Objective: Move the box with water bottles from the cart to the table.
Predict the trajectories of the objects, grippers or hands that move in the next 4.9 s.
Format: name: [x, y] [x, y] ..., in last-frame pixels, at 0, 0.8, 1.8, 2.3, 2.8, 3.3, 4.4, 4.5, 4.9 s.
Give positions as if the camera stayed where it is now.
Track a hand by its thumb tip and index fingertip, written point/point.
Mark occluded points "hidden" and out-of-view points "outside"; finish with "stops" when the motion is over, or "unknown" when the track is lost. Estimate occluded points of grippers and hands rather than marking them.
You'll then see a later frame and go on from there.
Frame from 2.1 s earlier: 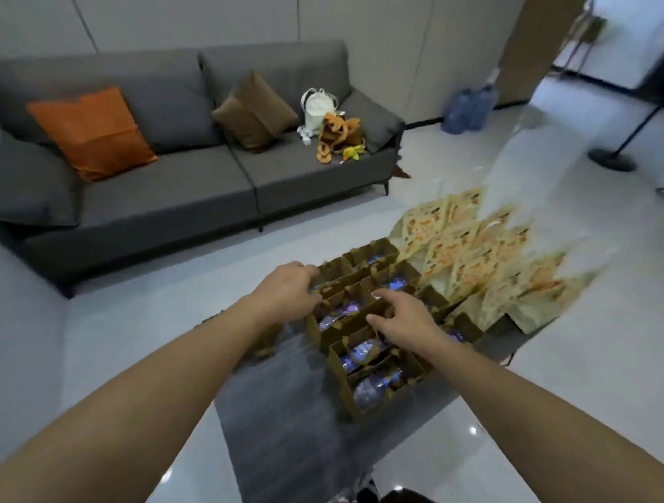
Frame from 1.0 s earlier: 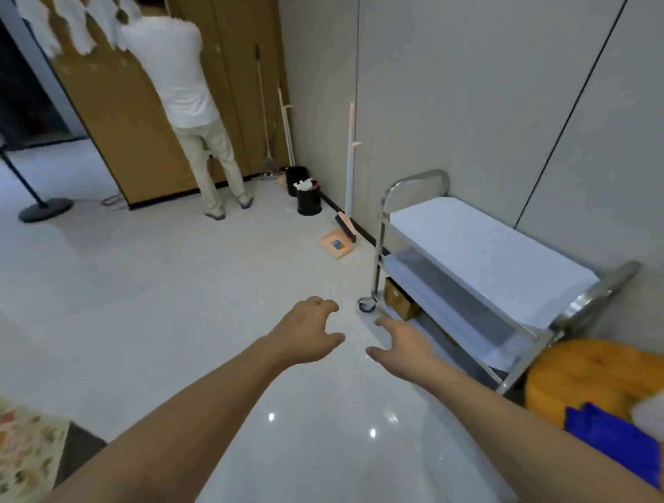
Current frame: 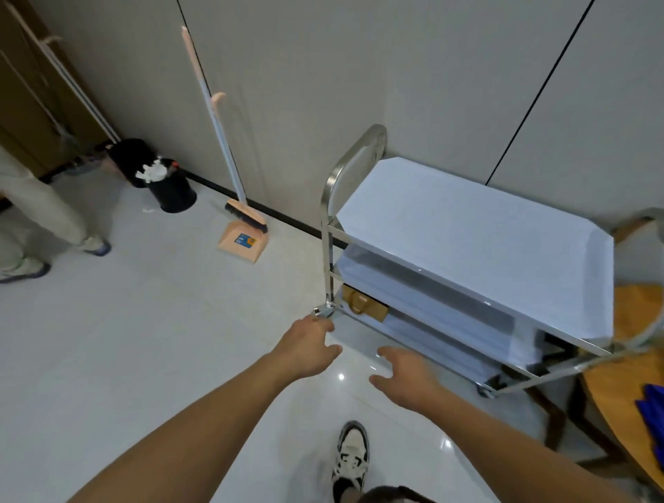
brown paper bag with water bottle: hidden hidden [423, 302] [423, 312] [419, 325] [419, 326] [388, 372] [376, 392] [391, 399]
left hand: [341, 343]/[332, 323] [335, 313]/[333, 306] [395, 328]/[398, 321] [404, 315]/[402, 315] [395, 323]/[397, 315] [393, 326]/[396, 316] [373, 362]/[368, 358] [373, 365]/[369, 362] [394, 361]/[391, 361]
right hand: [369, 375]/[379, 348] [343, 325]/[351, 315] [418, 318]/[429, 307] [423, 330]/[424, 327] [405, 347]/[410, 336] [408, 344]/[411, 340] [382, 396]/[379, 399] [388, 401]/[387, 403] [386, 427]/[383, 427]

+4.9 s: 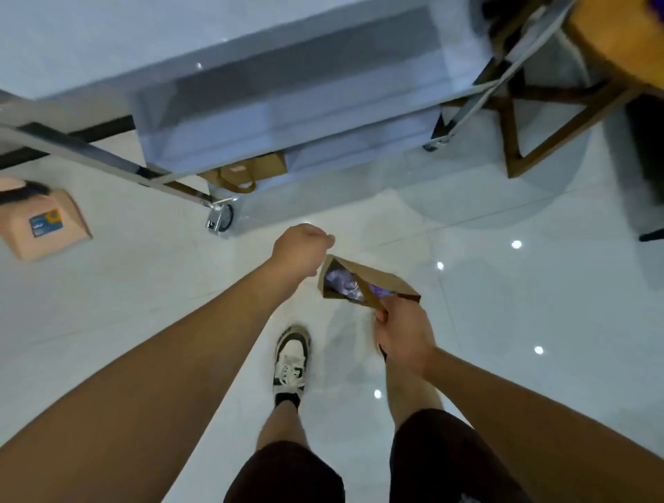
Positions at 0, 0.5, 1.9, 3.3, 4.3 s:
brown paper bag with water bottle: [365, 285] outside hidden outside outside

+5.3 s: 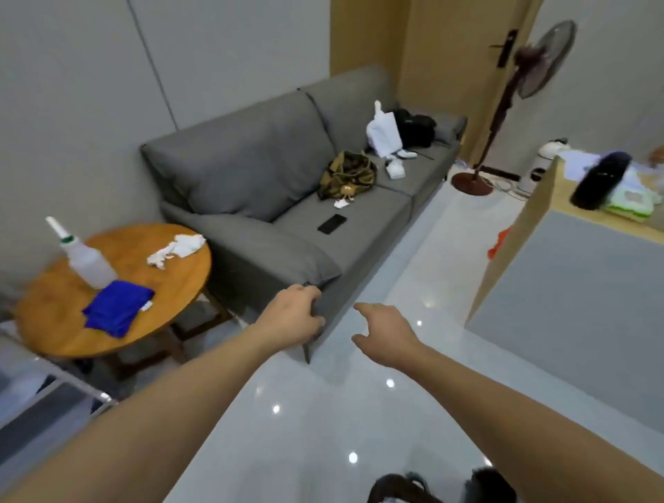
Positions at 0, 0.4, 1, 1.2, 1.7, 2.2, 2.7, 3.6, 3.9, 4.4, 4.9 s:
left hand: [322, 317]/[318, 293] [20, 417]/[6, 397] outside outside outside outside outside outside outside outside outside
right hand: [354, 333]/[357, 302] [91, 393]/[78, 363] outside outside outside outside outside outside outside outside outside

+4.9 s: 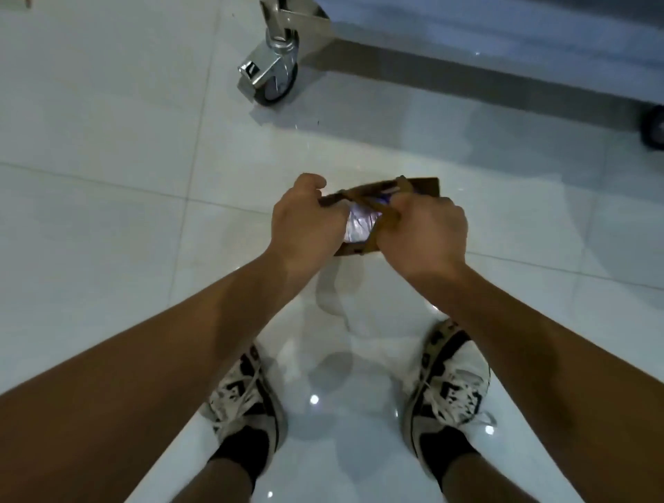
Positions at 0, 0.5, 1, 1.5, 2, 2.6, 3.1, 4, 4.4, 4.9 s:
left hand: [342, 197]/[327, 179] [512, 309]/[435, 232] unknown
right hand: [389, 217]/[385, 226] outside unknown

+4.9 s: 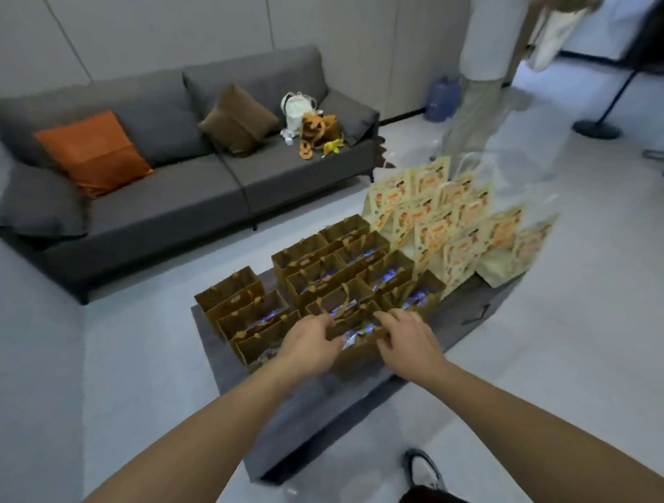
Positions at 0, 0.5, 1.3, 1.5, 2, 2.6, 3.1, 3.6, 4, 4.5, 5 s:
left hand: [345, 334]/[336, 323] outside outside outside outside outside outside outside outside outside outside
right hand: [379, 336]/[375, 309] outside outside outside outside outside outside outside outside outside outside

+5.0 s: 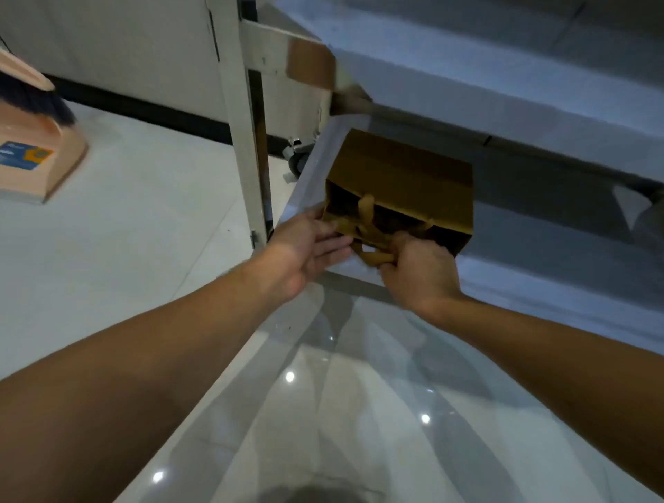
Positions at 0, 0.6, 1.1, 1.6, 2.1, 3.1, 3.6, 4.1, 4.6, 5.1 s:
brown paper bag with water bottle: [400, 195] [452, 257] hidden hidden hidden hidden hidden hidden hidden hidden
left hand: [331, 229]/[332, 208] [380, 398]/[357, 355] unknown
right hand: [383, 253]/[386, 252] [449, 422]/[457, 451] unknown

